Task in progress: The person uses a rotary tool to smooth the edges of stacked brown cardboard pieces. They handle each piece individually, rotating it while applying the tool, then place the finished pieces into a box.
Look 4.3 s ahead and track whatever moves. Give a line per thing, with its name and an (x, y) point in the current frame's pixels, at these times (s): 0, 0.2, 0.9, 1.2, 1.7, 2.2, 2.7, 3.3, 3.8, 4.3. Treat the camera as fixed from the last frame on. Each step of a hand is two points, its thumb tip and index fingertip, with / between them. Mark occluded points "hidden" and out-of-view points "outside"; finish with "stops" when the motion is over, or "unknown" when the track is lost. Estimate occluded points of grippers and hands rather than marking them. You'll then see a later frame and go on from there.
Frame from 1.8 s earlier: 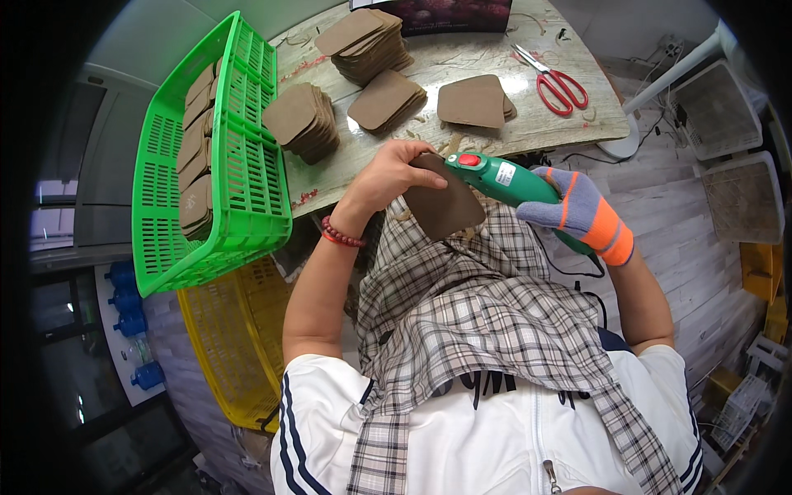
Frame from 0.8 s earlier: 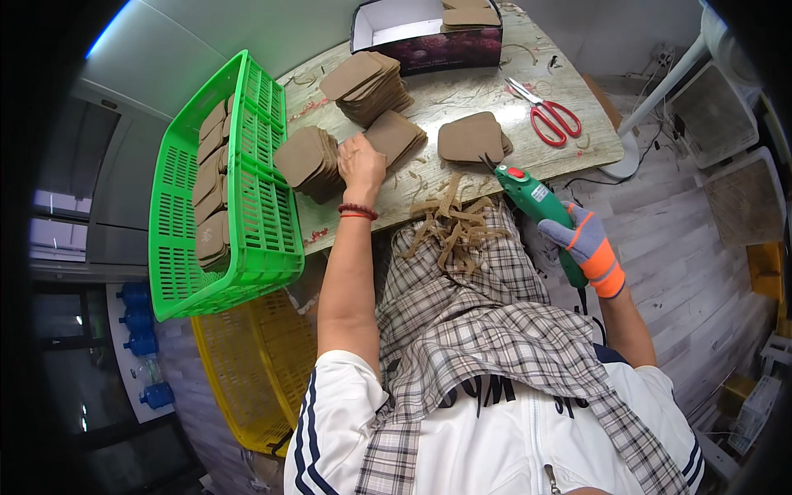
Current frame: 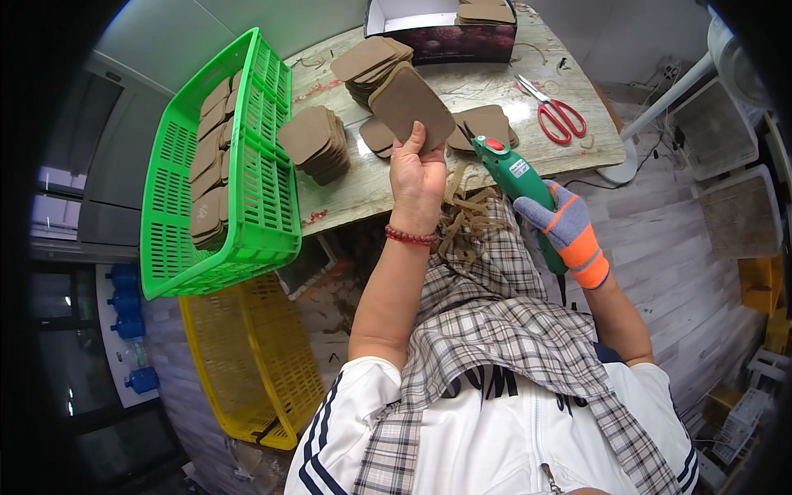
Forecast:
green electric cutter: (520, 179) (519, 178) (538, 163) (541, 185) (531, 186) (524, 202) (515, 206) (546, 195) (554, 195) (528, 191)
brown cardboard piece: (412, 108) (420, 111) (455, 142) (449, 159) (449, 184) (427, 188) (443, 207) (414, 171) (482, 127) (482, 127)
brown cardboard piece: (376, 134) (376, 134) (376, 134) (376, 134) (376, 134) (376, 134) (376, 134) (376, 134) (404, 116) (389, 113)
left hand: (416, 123)/(403, 110) (426, 126)/(413, 114) (453, 161)/(446, 143) (436, 171)/(436, 150) (433, 187)/(432, 167) (414, 173)/(409, 162) (438, 192)/(437, 179) (401, 160)/(396, 140) (381, 132)/(369, 117) (387, 129)/(375, 124)
right hand: (517, 203)/(524, 191) (517, 201)/(524, 190) (536, 186)/(540, 180) (546, 210)/(549, 198) (538, 212)/(542, 202) (531, 225)/(531, 210) (521, 233)/(524, 213) (550, 218)/(549, 207) (557, 218)/(558, 207) (529, 214)/(534, 203)

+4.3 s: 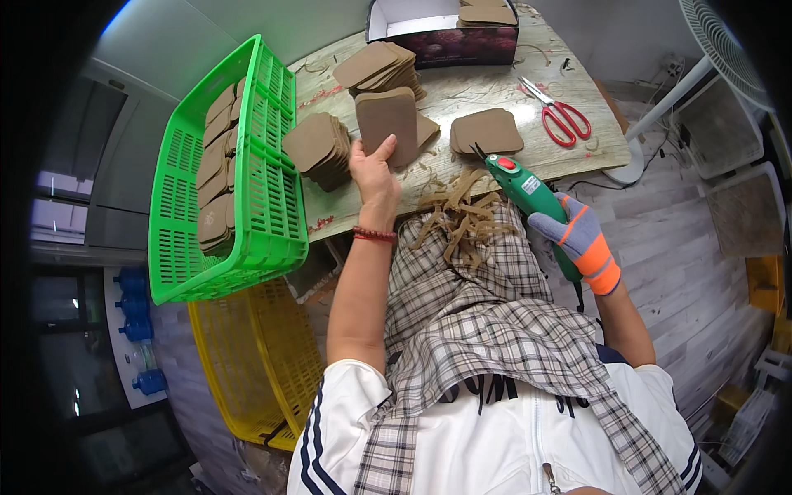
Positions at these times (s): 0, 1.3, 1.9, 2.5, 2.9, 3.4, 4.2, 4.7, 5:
green electric cutter: (531, 196) (539, 163) (544, 197) (541, 199) (531, 212) (515, 207) (566, 194) (533, 201) (521, 189)
brown cardboard piece: (387, 125) (456, 147) (467, 191) (438, 191) (438, 200) (452, 224) (489, 133) stops
brown cardboard piece: (426, 129) (426, 129) (426, 129) (426, 129) (426, 129) (426, 129) (406, 132) (401, 130) (410, 120)
left hand: (390, 136)/(378, 131) (463, 166)/(454, 145) (449, 202)/(456, 177) (424, 186)/(415, 168) (428, 181)/(425, 169) (451, 209)/(455, 187) (398, 146)/(378, 123) (408, 144)/(390, 137) (418, 134)/(403, 122)
right hand: (532, 219)/(538, 207) (538, 188)/(545, 180) (551, 223)/(553, 209) (548, 225)/(551, 214) (538, 239)/(540, 222) (520, 235)/(523, 215) (566, 214)/(569, 207) (532, 223)/(538, 209) (520, 215)/(526, 204)

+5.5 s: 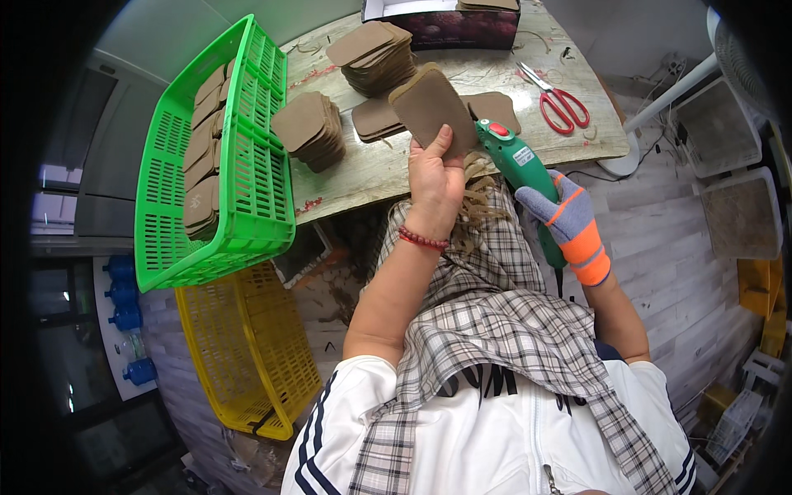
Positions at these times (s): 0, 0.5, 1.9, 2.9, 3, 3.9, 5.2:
green electric cutter: (522, 166) (534, 152) (525, 200) (530, 180) (538, 179) (543, 188) (524, 155)
brown cardboard piece: (432, 111) (456, 131) (424, 178) (451, 184) (450, 170) (497, 109) (497, 109)
brown cardboard piece: (375, 116) (375, 116) (375, 116) (375, 116) (375, 116) (401, 116) (447, 133)
left hand: (444, 127)/(431, 114) (462, 150)/(451, 134) (409, 163)/(406, 150) (434, 167)/(437, 148) (428, 159)/(430, 141) (392, 129)/(369, 117) (456, 148)/(443, 132)
right hand: (521, 193)/(526, 186) (533, 178)/(540, 172) (533, 225)/(532, 211) (537, 207)/(535, 196) (544, 204)/(542, 194) (544, 212)/(545, 202) (521, 182)/(530, 176)

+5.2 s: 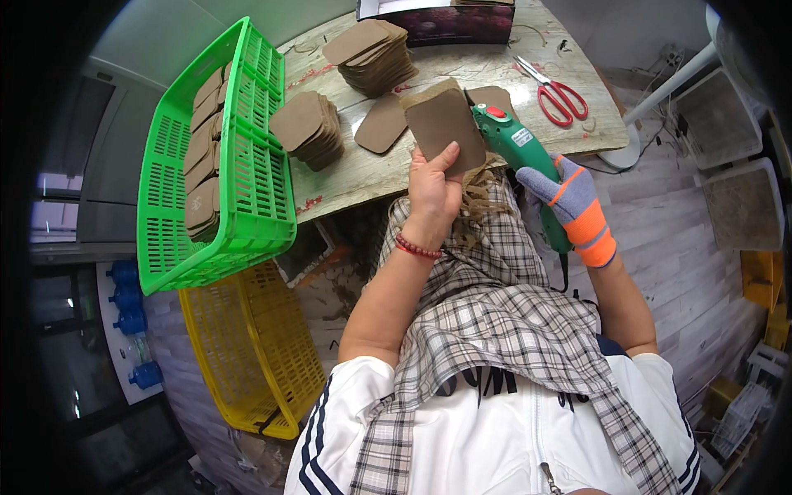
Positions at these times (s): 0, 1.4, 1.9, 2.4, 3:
green electric cutter: (522, 148) (536, 151) (546, 175) (536, 176) (529, 189)
brown cardboard piece: (443, 127) (452, 129) (449, 147) (457, 175) (426, 173)
left hand: (454, 143)/(441, 128) (462, 150)/(450, 128) (439, 163)/(440, 140) (442, 185)/(446, 162) (416, 158)/(412, 147)
right hand: (520, 175)/(530, 169) (533, 175)/(541, 174) (550, 203)/(554, 189) (543, 204)/(546, 193) (539, 214)/(540, 203)

